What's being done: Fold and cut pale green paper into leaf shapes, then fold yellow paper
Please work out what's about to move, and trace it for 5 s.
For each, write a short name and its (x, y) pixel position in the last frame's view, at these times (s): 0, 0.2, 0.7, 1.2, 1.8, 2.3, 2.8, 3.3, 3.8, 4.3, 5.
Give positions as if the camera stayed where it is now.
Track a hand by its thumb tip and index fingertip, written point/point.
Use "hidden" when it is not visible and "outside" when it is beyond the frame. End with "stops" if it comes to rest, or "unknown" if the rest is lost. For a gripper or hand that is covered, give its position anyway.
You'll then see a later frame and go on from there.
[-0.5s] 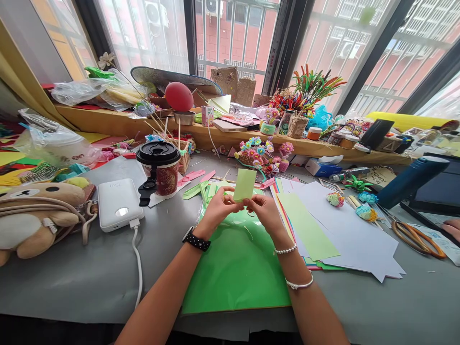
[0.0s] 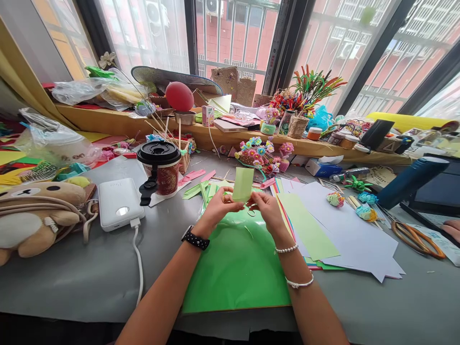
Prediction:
small pale green paper: (243, 184) (242, 184) (249, 192) (242, 206) (243, 208) (241, 210) (241, 212) (242, 217) stops
left hand: (246, 203)/(236, 192) (245, 203)/(236, 192) (250, 213)/(245, 198) (243, 198)/(244, 197) (241, 194)/(242, 200) (241, 193)/(236, 203) (244, 199)/(245, 197) (247, 204)/(248, 204) (249, 205)/(249, 207) stops
right hand: (253, 192)/(248, 199) (248, 195)/(248, 202) (253, 193)/(251, 192) (248, 197)/(247, 198) (250, 198)/(242, 194) (249, 200)/(239, 192) (251, 195)/(246, 193) (248, 197)/(248, 201) stops

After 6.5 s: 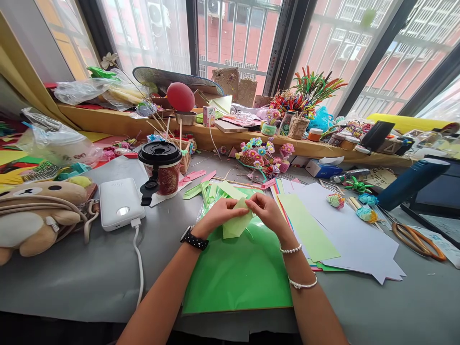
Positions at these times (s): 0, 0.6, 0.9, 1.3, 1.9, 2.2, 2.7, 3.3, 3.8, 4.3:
small pale green paper: (236, 221) (236, 220) (236, 219) (237, 220) (235, 220) (240, 213) (236, 187) (241, 184) stops
left hand: (249, 211)/(239, 217) (246, 207)/(240, 216) (247, 206)/(243, 212) (247, 208)/(244, 213) (247, 208)/(242, 213) (246, 203)/(242, 202) (242, 196)/(242, 195) (240, 197)/(240, 198) (244, 201)/(243, 197) (245, 204)/(241, 194)
right hand: (245, 202)/(251, 209) (245, 202)/(251, 212) (246, 203)/(250, 212) (248, 199)/(253, 211) (246, 203)/(250, 211) (250, 199)/(253, 204) (246, 197)/(244, 202) (246, 203)/(242, 202) (246, 200)/(247, 202) (246, 199)/(249, 193)

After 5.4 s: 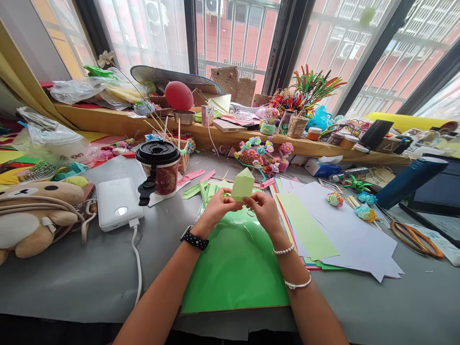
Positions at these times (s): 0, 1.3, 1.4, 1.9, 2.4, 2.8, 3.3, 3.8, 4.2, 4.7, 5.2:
small pale green paper: (243, 185) (242, 186) (242, 186) (246, 201) (244, 196) (243, 196) (243, 198) (243, 199) (242, 199) (243, 200) (242, 203)
left hand: (246, 204)/(236, 194) (244, 204)/(233, 194) (245, 204)/(234, 194) (241, 217)/(235, 203) (241, 206)/(240, 203) (238, 198)/(240, 193) (235, 197)/(241, 189) (235, 192)/(241, 194) (237, 195)/(238, 196) (241, 198)/(242, 200) (241, 200)/(240, 202)
right hand: (244, 197)/(246, 204) (246, 196)/(245, 204) (248, 193)/(245, 204) (264, 187)/(257, 188) (255, 193)/(256, 194) (253, 194)/(249, 191) (254, 195)/(249, 190) (255, 195)/(250, 194) (252, 198)/(247, 194) (250, 197)/(247, 198) (248, 198)/(246, 199)

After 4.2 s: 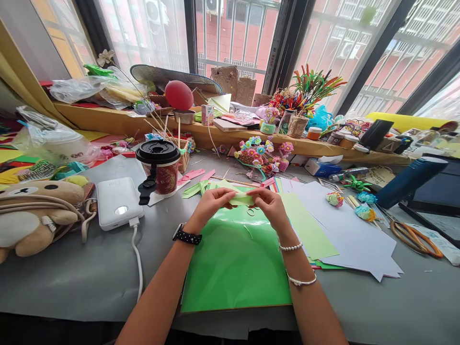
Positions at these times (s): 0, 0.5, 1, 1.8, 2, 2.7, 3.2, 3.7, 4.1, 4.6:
small pale green paper: (242, 198) (243, 200) (242, 202) (243, 202) (242, 203) (242, 203) (242, 204) (236, 190) (235, 187) (238, 193)
right hand: (252, 197)/(247, 194) (250, 196)/(247, 197) (248, 197)/(246, 199) (247, 198)/(245, 200) (246, 199)/(245, 201) (248, 198)/(250, 200) (247, 199)/(249, 202) (243, 201)/(244, 192) (244, 197)/(243, 202) (248, 198)/(246, 204)

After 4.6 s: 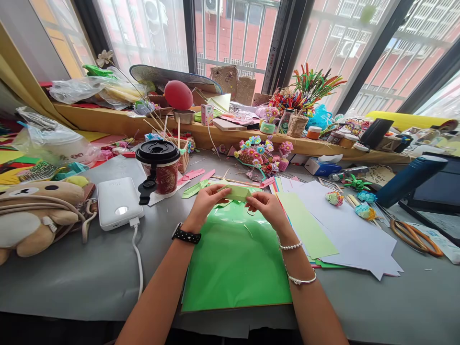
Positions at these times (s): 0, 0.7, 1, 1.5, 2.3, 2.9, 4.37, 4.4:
left hand: (232, 189)/(232, 188) (239, 195)/(239, 192) (238, 194)/(240, 192) (238, 193)/(239, 196) (240, 197)/(240, 194) (240, 196)/(238, 192) (241, 197)/(235, 188) (241, 197)/(235, 189)
right hand: (248, 197)/(246, 203) (251, 196)/(247, 191) (251, 196)/(247, 192) (250, 197)/(245, 195) (248, 197)/(246, 197) (247, 196)/(246, 196) (244, 200)/(245, 203) (244, 200)/(246, 204)

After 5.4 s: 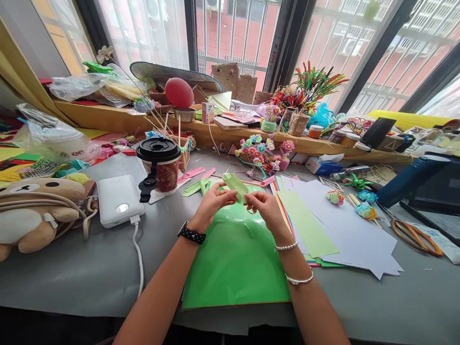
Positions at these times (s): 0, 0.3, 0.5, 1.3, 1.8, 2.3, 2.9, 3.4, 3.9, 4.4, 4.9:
small pale green paper: (236, 187) (235, 183) (234, 183) (236, 185) (232, 182) (232, 191) (240, 193) stops
right hand: (246, 195)/(245, 203) (245, 195)/(243, 201) (244, 195)/(243, 202) (252, 190)/(247, 197) (242, 197)/(242, 201) (244, 198)/(243, 202) (250, 193)/(249, 199) (252, 192)/(251, 192) (254, 194)/(249, 191) (250, 194)/(246, 193) (249, 193)/(247, 196)

